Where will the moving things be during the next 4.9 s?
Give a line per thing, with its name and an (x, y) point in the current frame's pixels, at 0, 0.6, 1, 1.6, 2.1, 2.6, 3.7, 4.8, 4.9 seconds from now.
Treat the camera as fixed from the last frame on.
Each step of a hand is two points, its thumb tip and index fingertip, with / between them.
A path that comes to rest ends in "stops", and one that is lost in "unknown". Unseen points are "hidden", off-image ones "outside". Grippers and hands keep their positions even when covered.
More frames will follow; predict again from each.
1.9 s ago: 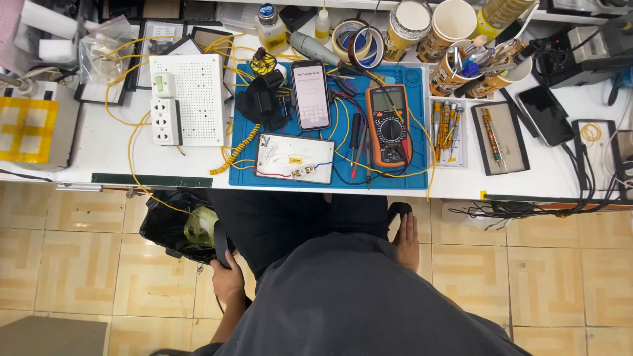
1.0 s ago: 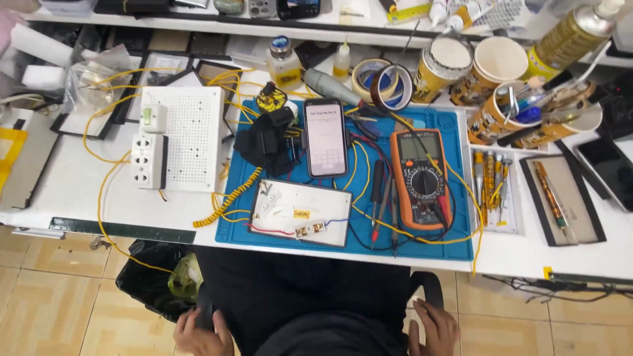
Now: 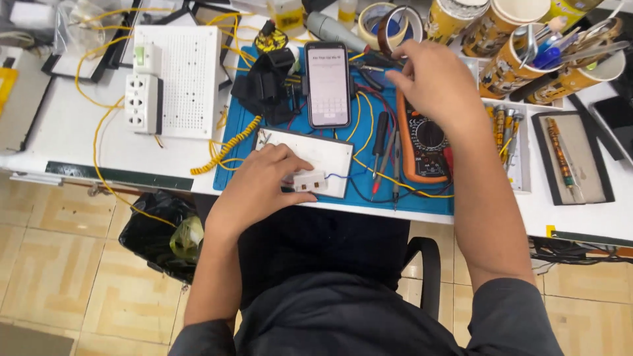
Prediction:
black-handled screwdriver: (380, 139) (380, 139) (380, 139) (386, 108) (334, 153) (316, 165) (321, 155) (315, 155) (313, 157)
white fuse holder with brass clips: (309, 183) (301, 142) (292, 169) (309, 170) (319, 178) (326, 179) (323, 177) hidden hidden
left hand: (313, 202)/(309, 170) (309, 153)/(312, 131) (304, 174)/(308, 156) (307, 176)/(304, 157) (307, 172)/(304, 158) (306, 171)/(303, 154) (306, 172)/(305, 159) (322, 162)/(323, 143) (321, 162)/(321, 145)
right hand: (390, 75)/(395, 59) (330, 136)/(321, 131) (516, 64)/(501, 68) (379, 122)/(385, 99) (324, 162)/(357, 132) (300, 173)/(312, 152) (313, 159)/(314, 136) (317, 154)/(310, 138) (308, 159)/(306, 140)

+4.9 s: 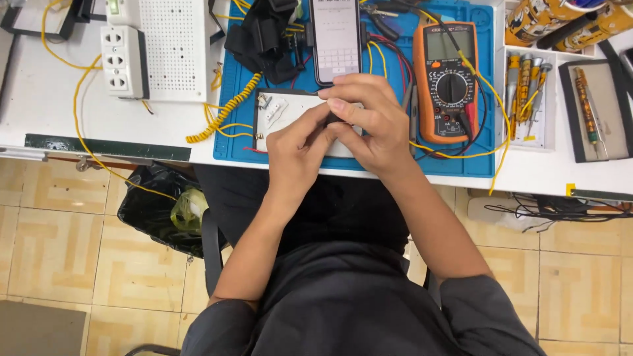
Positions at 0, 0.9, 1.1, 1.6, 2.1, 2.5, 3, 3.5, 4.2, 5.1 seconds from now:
left hand: (337, 126)/(337, 105) (336, 127)/(337, 120) (336, 127)/(336, 120) (334, 130)/(334, 107) (333, 129)/(332, 117) (335, 127)/(332, 112) (330, 127)/(336, 112) (337, 126)/(333, 112) (336, 128)/(336, 116) (335, 126)/(337, 116)
right hand: (326, 122)/(324, 100) (324, 121)/(325, 105) (325, 123)/(326, 109) (311, 134)/(315, 115) (314, 129)/(315, 117) (309, 130)/(313, 110) (317, 123)/(317, 113) (319, 116)/(312, 107) (320, 120)/(317, 111) (322, 117)/(315, 112)

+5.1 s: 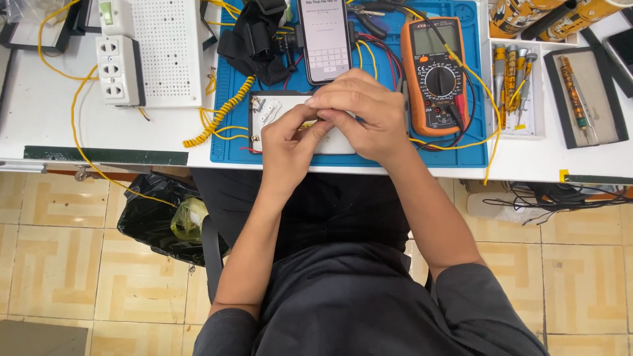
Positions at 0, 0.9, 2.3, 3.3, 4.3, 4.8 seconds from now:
black-handled screwdriver: hidden hidden hidden (324, 116) (341, 126) (345, 119)
white fuse holder with brass clips: hidden hidden hidden (314, 135) (328, 137) (328, 137)
left hand: (330, 120)/(332, 110) (330, 120)/(326, 110) (330, 119)/(324, 110) (325, 143)/(318, 127) (334, 144)/(333, 135) (335, 146)/(337, 128)
right hand: (316, 108)/(309, 103) (318, 109)/(302, 110) (316, 112)/(312, 98) (313, 119)/(312, 103) (332, 128)/(337, 112) (335, 125)/(343, 105)

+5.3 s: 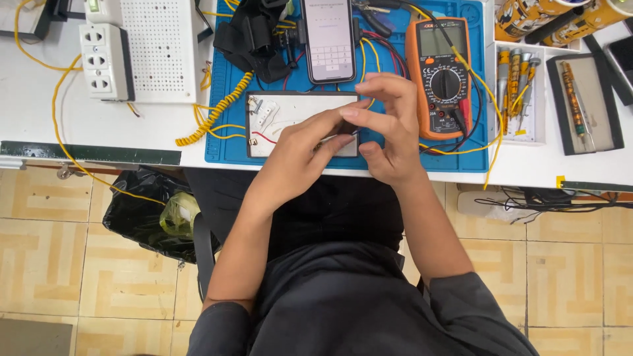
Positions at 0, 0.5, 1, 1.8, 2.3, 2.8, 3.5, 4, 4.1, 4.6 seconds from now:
black-handled screwdriver: (348, 127) (351, 139) (347, 133) (349, 138) (349, 137) (352, 131) (344, 130) (344, 135) (349, 130) (351, 126)
left hand: (353, 138)/(367, 109) (364, 146)/(350, 128) (364, 138)/(356, 128) (356, 143)/(350, 131) (362, 143)/(346, 131) (341, 161)/(340, 122) (340, 157)/(337, 123) (340, 158)/(334, 131) stops
right hand: (366, 148)/(344, 108) (358, 143)/(345, 122) (342, 139)/(345, 125) (351, 132)/(341, 123) (343, 142)/(344, 124) (350, 130)/(360, 116) (342, 139)/(344, 124) (334, 142)/(336, 120) (341, 137)/(348, 111) (345, 134)/(352, 105)

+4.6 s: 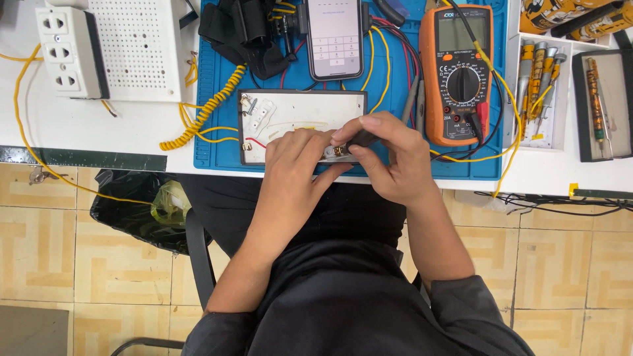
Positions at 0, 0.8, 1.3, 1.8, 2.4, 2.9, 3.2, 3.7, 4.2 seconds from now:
black-handled screwdriver: (360, 139) (360, 142) (353, 147) (357, 145) (354, 147) (349, 148) (351, 144) (369, 138) (342, 145)
white fuse holder with brass clips: (333, 151) (333, 152) (333, 152) (334, 154) (333, 154) (334, 154) (333, 153) (334, 153) (320, 157)
left hand: (343, 166)/(340, 138) (344, 166)/(340, 136) (342, 166)/(339, 139) (343, 166)/(340, 140) (343, 165)/(338, 147) (342, 165)/(341, 141) (345, 164)/(340, 142) (337, 172)/(334, 137) (326, 163)/(323, 147)
right hand: (352, 145)/(363, 117) (352, 149)/(362, 124) (345, 150)/(354, 131) (347, 150)/(359, 126) (347, 151)/(355, 130) (342, 160)/(358, 143) (342, 151)/(350, 135) (369, 142)/(402, 118) (335, 153)/(360, 132)

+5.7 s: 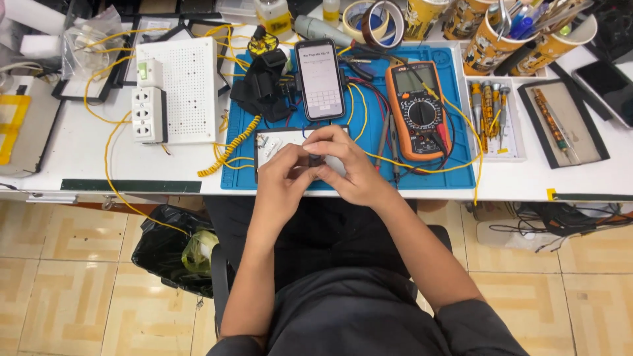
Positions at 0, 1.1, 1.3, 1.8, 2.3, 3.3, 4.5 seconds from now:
black-handled screwdriver: (315, 160) (307, 164) (308, 165) (311, 167) (391, 157) (398, 177) (357, 181)
short blue wire: (305, 133) (305, 133) (305, 133) (305, 133) (305, 133) (320, 142) (315, 144)
short red wire: (262, 144) (262, 144) (262, 144) (262, 144) (270, 143) (285, 151) (285, 151)
left hand: (320, 166)/(316, 158) (314, 170)/(318, 163) (320, 168)/(320, 165) (310, 187)/(301, 165) (298, 159)/(288, 152) (293, 143)/(292, 143) (318, 181)/(314, 169)
right hand: (317, 169)/(305, 147) (300, 173)/(300, 159) (296, 168)/(316, 159) (317, 171)/(326, 167) (409, 142)/(400, 149) (426, 156)/(405, 169) (361, 173)/(360, 173)

